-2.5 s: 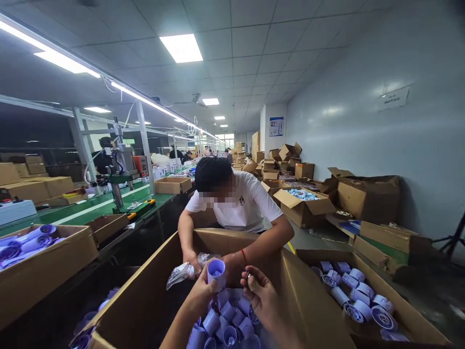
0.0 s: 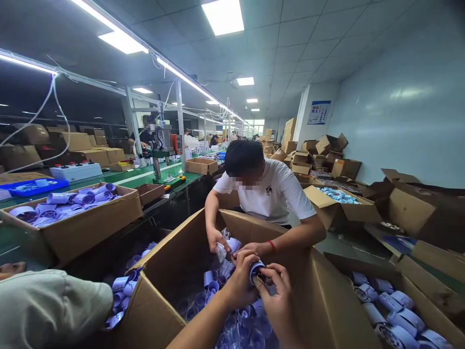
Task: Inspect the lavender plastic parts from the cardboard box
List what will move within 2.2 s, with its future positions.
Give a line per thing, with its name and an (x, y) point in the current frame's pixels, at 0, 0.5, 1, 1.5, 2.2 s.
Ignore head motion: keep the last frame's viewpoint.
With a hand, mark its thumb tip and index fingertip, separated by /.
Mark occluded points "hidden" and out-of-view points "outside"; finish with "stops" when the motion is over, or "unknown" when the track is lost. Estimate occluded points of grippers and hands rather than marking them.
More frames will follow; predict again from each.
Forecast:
left hand: (258, 283)/(260, 261) (258, 284)/(261, 262) (255, 282)/(264, 265) (256, 275)/(263, 264) (255, 270)/(260, 260)
right hand: (256, 277)/(258, 275) (254, 274)/(253, 269) (255, 271)/(258, 262) (255, 272)/(259, 261) (252, 264)/(255, 258)

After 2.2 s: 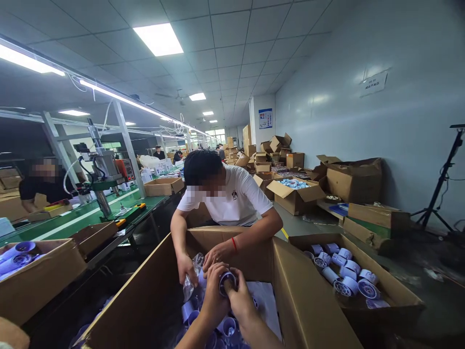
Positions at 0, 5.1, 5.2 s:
left hand: (227, 284)/(229, 271) (229, 291)/(229, 290) (224, 281)/(230, 282)
right hand: (222, 278)/(226, 270) (226, 303)/(225, 307) (225, 293)/(223, 294)

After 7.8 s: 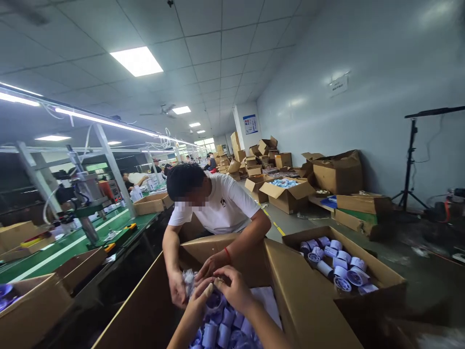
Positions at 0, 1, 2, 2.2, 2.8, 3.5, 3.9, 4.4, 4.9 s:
lavender plastic cup part: hidden (202, 284) (204, 283) (203, 282) (207, 287) (217, 297) (217, 298) (216, 294) (216, 293)
small metal wire spring: hidden (223, 288) (216, 303) (217, 303) hidden hidden hidden hidden hidden
left hand: (210, 285)/(215, 280) (207, 280)/(209, 270) (209, 292)/(206, 271) (208, 293)/(203, 268) (209, 299)/(210, 272) (219, 314)/(218, 291) (219, 316)/(220, 289) (217, 313)/(219, 283) (220, 312)/(217, 279)
right hand: (214, 280)/(211, 278) (223, 291)/(220, 292) (215, 309)/(216, 312) (217, 308)/(216, 312) (218, 316)/(219, 320) (226, 296)/(220, 295) (226, 302)/(216, 302) (226, 291)/(215, 289) (226, 292)/(213, 288)

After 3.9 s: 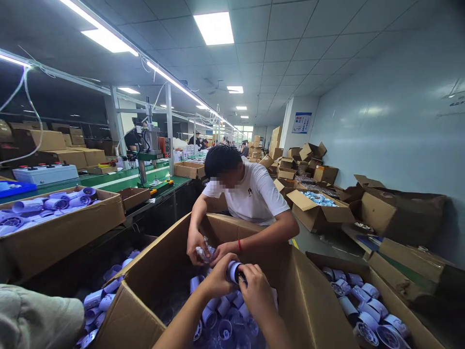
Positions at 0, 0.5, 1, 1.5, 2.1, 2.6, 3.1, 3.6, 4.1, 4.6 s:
lavender plastic cup part: (235, 271) (234, 267) (234, 266) (234, 270) (239, 275) (239, 274) (238, 279) (238, 276) (241, 277) (239, 285)
left hand: (233, 286)/(239, 265) (232, 283)/(239, 260) (235, 284)/(238, 255) (234, 287)/(240, 263) (235, 294)/(245, 268) (242, 288)/(243, 264) (235, 293)/(246, 272) (237, 291)/(246, 271) (241, 291)/(248, 269) (236, 298)/(250, 284)
right hand: (244, 279)/(234, 274) (245, 270)/(235, 263) (245, 271)/(233, 262) (242, 273)/(230, 269) (239, 275)/(239, 254) (238, 272)/(238, 259) (240, 279)/(238, 261) (237, 279)/(237, 260) (236, 276)/(238, 260) (237, 284)/(240, 268)

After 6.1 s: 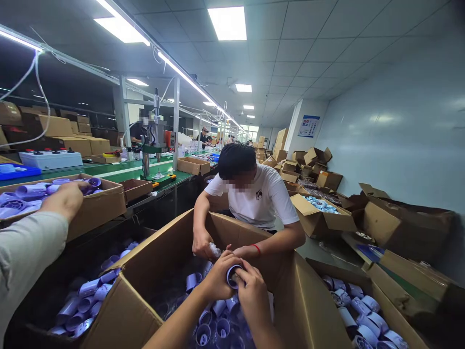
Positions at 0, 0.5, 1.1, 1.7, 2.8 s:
left hand: (236, 287)/(245, 271) (227, 293)/(245, 280) (236, 289)/(245, 269) (232, 293)/(243, 278) (238, 291)/(245, 265)
right hand: (238, 277)/(227, 270) (237, 282)/(225, 276) (242, 265)/(243, 257) (231, 275)/(232, 260) (243, 262)/(236, 257)

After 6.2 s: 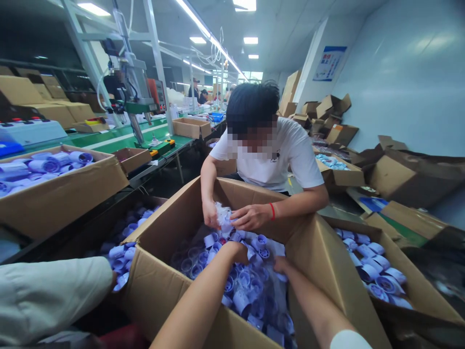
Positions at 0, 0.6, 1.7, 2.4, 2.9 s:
lavender plastic cup part: hidden hidden (252, 237) (242, 217) (251, 228)
left hand: (247, 267)/(242, 267) (264, 269)/(257, 245) (250, 242)/(256, 227) (237, 213)/(243, 210) (248, 226)/(253, 211)

